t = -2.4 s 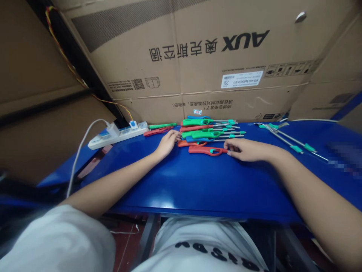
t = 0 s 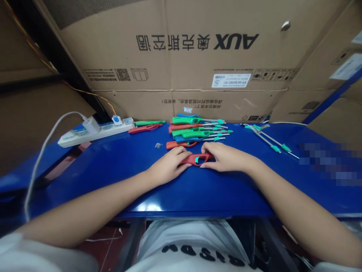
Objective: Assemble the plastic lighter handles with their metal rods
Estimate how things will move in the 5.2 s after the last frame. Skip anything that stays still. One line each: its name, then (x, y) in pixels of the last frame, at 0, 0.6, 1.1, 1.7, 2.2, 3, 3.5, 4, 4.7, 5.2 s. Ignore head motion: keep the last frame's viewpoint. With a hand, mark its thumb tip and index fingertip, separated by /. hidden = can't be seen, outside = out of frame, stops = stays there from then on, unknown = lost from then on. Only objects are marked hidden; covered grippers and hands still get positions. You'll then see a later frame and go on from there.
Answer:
red lighter handle: (195, 159) (193, 156) (185, 156) (186, 153) (186, 154) (180, 148) (185, 158) (183, 155) stops
metal rod with teal trigger: hidden hidden (204, 153) (209, 146) (209, 147) (198, 157) (199, 166) (198, 181) (260, 127) (258, 129)
left hand: (191, 164)/(194, 156) (191, 160)/(193, 153) (187, 152)/(182, 143) (182, 153)/(181, 152) (172, 150)/(179, 149) (193, 151)/(193, 155) (188, 169)/(184, 161) (181, 165)/(181, 152) (180, 158)/(183, 149) (183, 160)/(186, 153)
right hand: (202, 166)/(206, 158) (202, 154)/(202, 157) (202, 153)/(206, 157) (208, 147)/(212, 152) (208, 149)/(215, 154) (198, 157)/(200, 163) (201, 165)/(206, 171) (198, 183)/(201, 187) (257, 125)/(256, 128) (250, 125)/(250, 121)

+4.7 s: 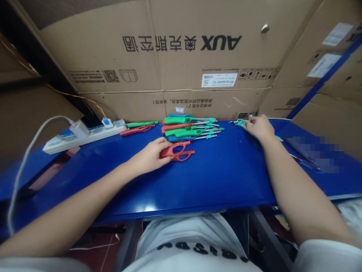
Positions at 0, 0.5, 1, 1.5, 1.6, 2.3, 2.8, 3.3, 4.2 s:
red lighter handle: (175, 152) (176, 153) (176, 153) (153, 136) (146, 127) (134, 133) (128, 137) stops
green lighter handle: (182, 134) (182, 134) (182, 134) (182, 134) (189, 129) (188, 154) (184, 156) (182, 155) (185, 154)
left hand: (174, 157)/(176, 148) (176, 159)/(180, 152) (176, 159)/(175, 152) (159, 142)/(155, 137) (146, 132)/(141, 129) (134, 138)/(130, 132) (180, 163)/(185, 149) (182, 160)/(185, 152) (181, 155)/(184, 152)
right hand: (246, 122)/(246, 124) (239, 122)/(240, 118) (196, 146)/(190, 142) (203, 135)/(202, 134) (205, 133)/(204, 133) (201, 161)/(203, 152) (200, 162)/(199, 153) (193, 161)/(193, 152) (193, 159)/(195, 149)

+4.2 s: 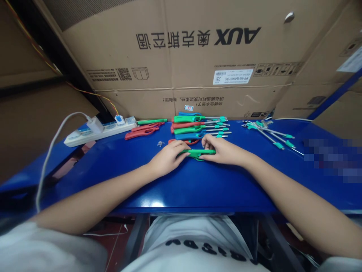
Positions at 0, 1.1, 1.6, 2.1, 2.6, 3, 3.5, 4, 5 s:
green lighter handle: (196, 153) (188, 145) (189, 150) (187, 147) (186, 141) (179, 145) (178, 145) (182, 144) (192, 152)
metal rod with teal trigger: hidden (206, 150) (207, 145) (212, 141) (211, 133) (198, 150) (196, 152) (242, 118) (227, 141)
left hand: (190, 154)/(193, 151) (182, 141)/(183, 132) (186, 153)/(186, 151) (178, 145)/(179, 146) (188, 143)/(183, 146) (193, 152)/(185, 155) (195, 155)/(194, 153) (185, 146)/(185, 140) (187, 157)/(192, 147)
right hand: (202, 158)/(204, 149) (205, 148)/(208, 155) (205, 144)/(205, 150) (212, 141)/(217, 147) (213, 132)/(212, 141) (195, 153)/(197, 156) (194, 159)/(197, 161) (236, 117)/(241, 123) (219, 146)/(220, 145)

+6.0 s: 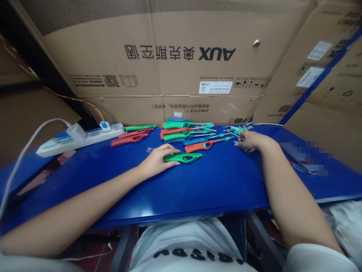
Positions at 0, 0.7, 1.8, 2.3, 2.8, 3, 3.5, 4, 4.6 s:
green lighter handle: (181, 158) (179, 159) (182, 160) (182, 159) (179, 160) (168, 153) (133, 132) (137, 132) (130, 134)
orange lighter handle: (199, 147) (199, 147) (199, 147) (199, 147) (199, 147) (199, 147) (198, 148) (185, 161) (185, 160)
left hand: (180, 163)/(182, 152) (176, 164)/(175, 156) (175, 164)/(175, 159) (174, 164)/(174, 158) (172, 168)/(172, 160) (160, 158)/(161, 152) (130, 138)/(125, 133) (134, 133)/(138, 130) (180, 165)/(185, 157)
right hand: (235, 146)/(238, 144) (196, 163)/(195, 159) (200, 159)/(204, 158) (200, 159)/(202, 158) (197, 158)/(198, 155) (201, 150)/(199, 145) (213, 146)/(210, 145) (195, 164)/(197, 162) (192, 166)/(196, 155)

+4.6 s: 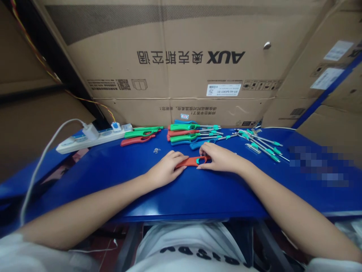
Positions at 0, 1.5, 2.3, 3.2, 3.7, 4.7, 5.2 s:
orange lighter handle: (192, 162) (189, 161) (182, 154) (184, 161) (167, 138) (185, 161) (186, 161)
metal rod with teal trigger: hidden hidden (202, 158) (207, 151) (211, 140) (198, 163) (223, 138)
left hand: (186, 167)/(191, 159) (189, 165)/(189, 158) (183, 152)/(181, 148) (178, 161)/(183, 158) (178, 142)/(175, 144) (187, 169)/(188, 162) (187, 171)/(186, 156)
right hand: (198, 168)/(202, 158) (206, 160)/(210, 160) (201, 158)/(207, 163) (204, 153)/(209, 158) (211, 139)/(214, 146) (192, 170)/(196, 167) (218, 143)/(221, 144)

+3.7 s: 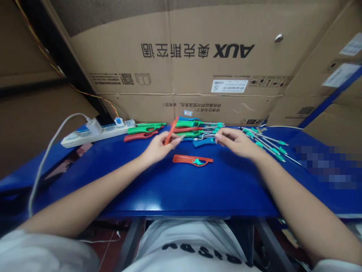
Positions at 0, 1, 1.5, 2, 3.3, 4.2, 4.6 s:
orange lighter handle: (171, 134) (188, 158) (189, 157) (193, 157) (144, 141) (134, 143) (134, 143)
blue lighter with rod: (204, 142) (204, 142) (204, 142) (204, 142) (208, 148) (191, 159) (192, 156)
metal rod with teal trigger: (216, 137) (202, 161) (228, 135) hidden hidden hidden hidden
left hand: (182, 139)/(178, 141) (190, 166)/(191, 159) (190, 167)/(189, 153) (186, 166)/(199, 150) (136, 146)/(141, 141) (183, 159)/(183, 147) (188, 161)/(188, 155)
right hand: (216, 136)/(218, 144) (195, 167)/(199, 164) (222, 140)/(225, 142) unknown

